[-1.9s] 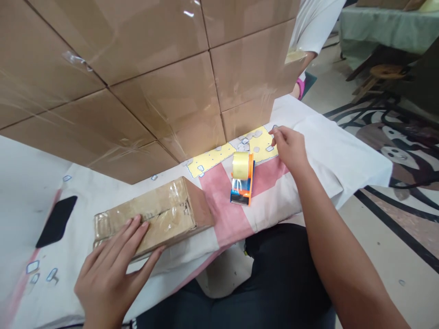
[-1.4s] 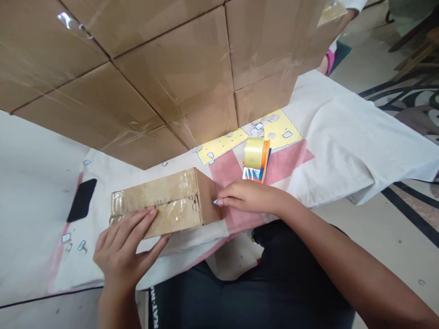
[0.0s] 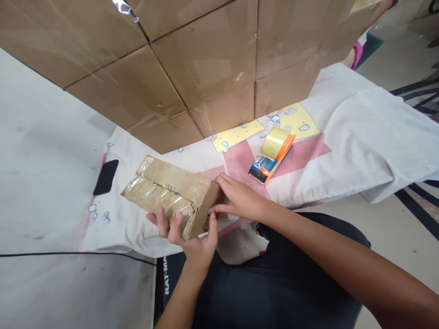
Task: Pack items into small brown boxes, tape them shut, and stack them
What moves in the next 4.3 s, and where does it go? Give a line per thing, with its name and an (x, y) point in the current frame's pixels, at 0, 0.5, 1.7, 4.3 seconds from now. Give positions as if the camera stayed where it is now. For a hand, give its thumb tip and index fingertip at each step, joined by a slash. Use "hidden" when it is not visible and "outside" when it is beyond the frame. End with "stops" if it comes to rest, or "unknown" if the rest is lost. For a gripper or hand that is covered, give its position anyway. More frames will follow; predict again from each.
left hand: (211, 213)/(185, 215) (206, 214)/(190, 217) (227, 247)/(202, 281) (129, 116)/(124, 105)
right hand: (210, 211)/(214, 193) (211, 208)/(216, 193) (227, 226)/(238, 202) unknown

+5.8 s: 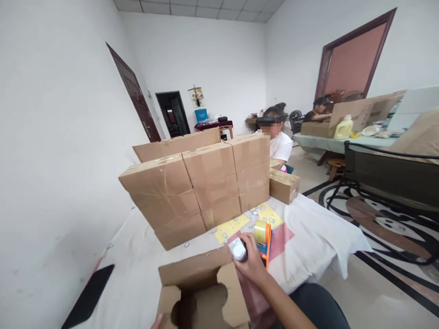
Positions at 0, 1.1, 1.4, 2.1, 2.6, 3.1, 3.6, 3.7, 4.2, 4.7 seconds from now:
small brown box with notched flaps: hidden (214, 303) (208, 308) (200, 320) (197, 310) (212, 300) (218, 307) (218, 309) (223, 322) (216, 301)
orange and blue tape dispenser: (263, 241) (263, 241) (263, 241) (263, 241) (263, 241) (263, 241) (260, 238) (262, 235) (263, 239) (278, 245)
white and dark green carton: (239, 249) (264, 240) (247, 262) (203, 319) (200, 313) hidden hidden hidden hidden hidden
right hand: (235, 253)/(236, 235) (256, 246)/(264, 227) unknown

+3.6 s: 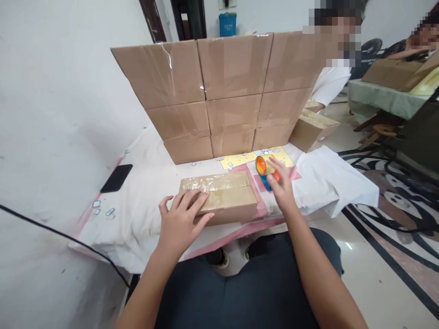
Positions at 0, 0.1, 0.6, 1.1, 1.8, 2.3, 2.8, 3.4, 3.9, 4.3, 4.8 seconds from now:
small brown box with notched flaps: (218, 198) (218, 199) (221, 207) (216, 196) stops
orange and blue tape dispenser: (267, 171) (269, 171) (269, 175) (284, 180) (269, 191) (282, 184) (277, 186) (277, 196) (275, 195) (275, 190) (274, 194)
strip of clear tape: hidden hidden hidden hidden hidden (282, 228) (286, 234) (278, 238) (275, 234) (272, 244) (268, 243)
left hand: (210, 211)/(209, 195) (209, 211)/(211, 195) (223, 210)/(224, 195) (220, 200)/(222, 184) (276, 215)/(276, 220) (276, 235)/(276, 242) (283, 249)/(280, 261) (277, 242)/(268, 255) (277, 245)/(270, 258) (268, 247)/(267, 256) (262, 246)/(263, 254)
right hand: (268, 174)/(266, 163) (275, 169)/(282, 157) (275, 177)/(272, 178) (297, 182)/(294, 173) (293, 199)/(276, 191) (314, 184)/(299, 174) (285, 188)/(286, 181) (283, 188)/(281, 184) (277, 188)/(279, 187) (280, 188)/(279, 184) (273, 189)/(273, 189)

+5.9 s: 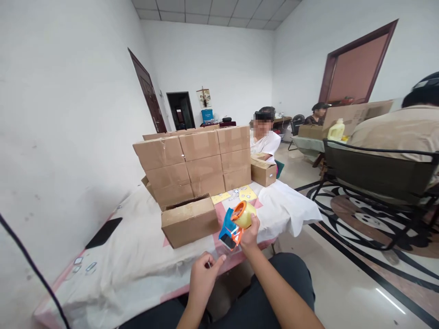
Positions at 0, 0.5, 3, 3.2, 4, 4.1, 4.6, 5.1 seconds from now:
orange and blue tape dispenser: (237, 225) (231, 230) (237, 210) (231, 213) (229, 213) (228, 215) (222, 218) (220, 224)
left hand: (222, 255)/(210, 270) (220, 256)/(208, 270) (215, 252)/(206, 235) (224, 246)/(214, 229) (217, 248)/(211, 261) (217, 248)/(212, 261) (217, 247)/(213, 259) (217, 249)/(210, 262)
right hand: (251, 213)/(245, 213) (245, 214)/(240, 218) (249, 194)/(246, 195) (245, 195)/(242, 197) (231, 199)/(228, 199) (233, 198)/(229, 200) (229, 200)/(228, 202) (228, 201)/(228, 204)

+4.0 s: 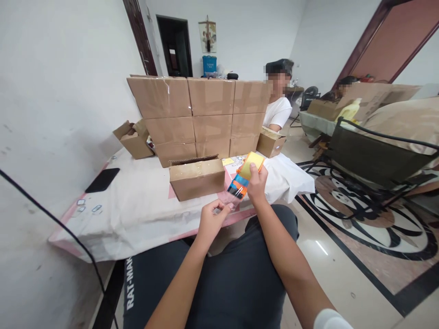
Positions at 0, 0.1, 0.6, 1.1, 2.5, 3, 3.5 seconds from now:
orange and blue tape dispenser: (246, 175) (245, 177) (238, 180) (236, 185) (235, 188) (234, 184) (232, 187)
right hand: (252, 163)/(246, 162) (254, 162)/(247, 163) (249, 163)/(246, 165) (248, 164)/(245, 168) (249, 166)/(246, 169) (246, 165)/(242, 168) (243, 166)/(237, 170)

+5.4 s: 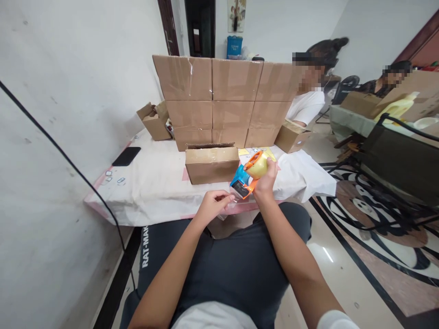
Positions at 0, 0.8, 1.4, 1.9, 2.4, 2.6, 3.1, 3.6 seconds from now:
orange and blue tape dispenser: (250, 174) (253, 166) (254, 162) (235, 167) stops
strip of clear tape: (231, 201) (200, 193) (176, 187) (182, 191) (197, 171) (208, 154) (208, 151) (214, 155)
left hand: (235, 197)/(233, 201) (241, 201)/(233, 210) (168, 179)/(181, 183) (166, 182)/(189, 188) (185, 185)/(199, 194) (187, 162)/(190, 154) (210, 164)/(204, 143) (208, 169)/(212, 156)

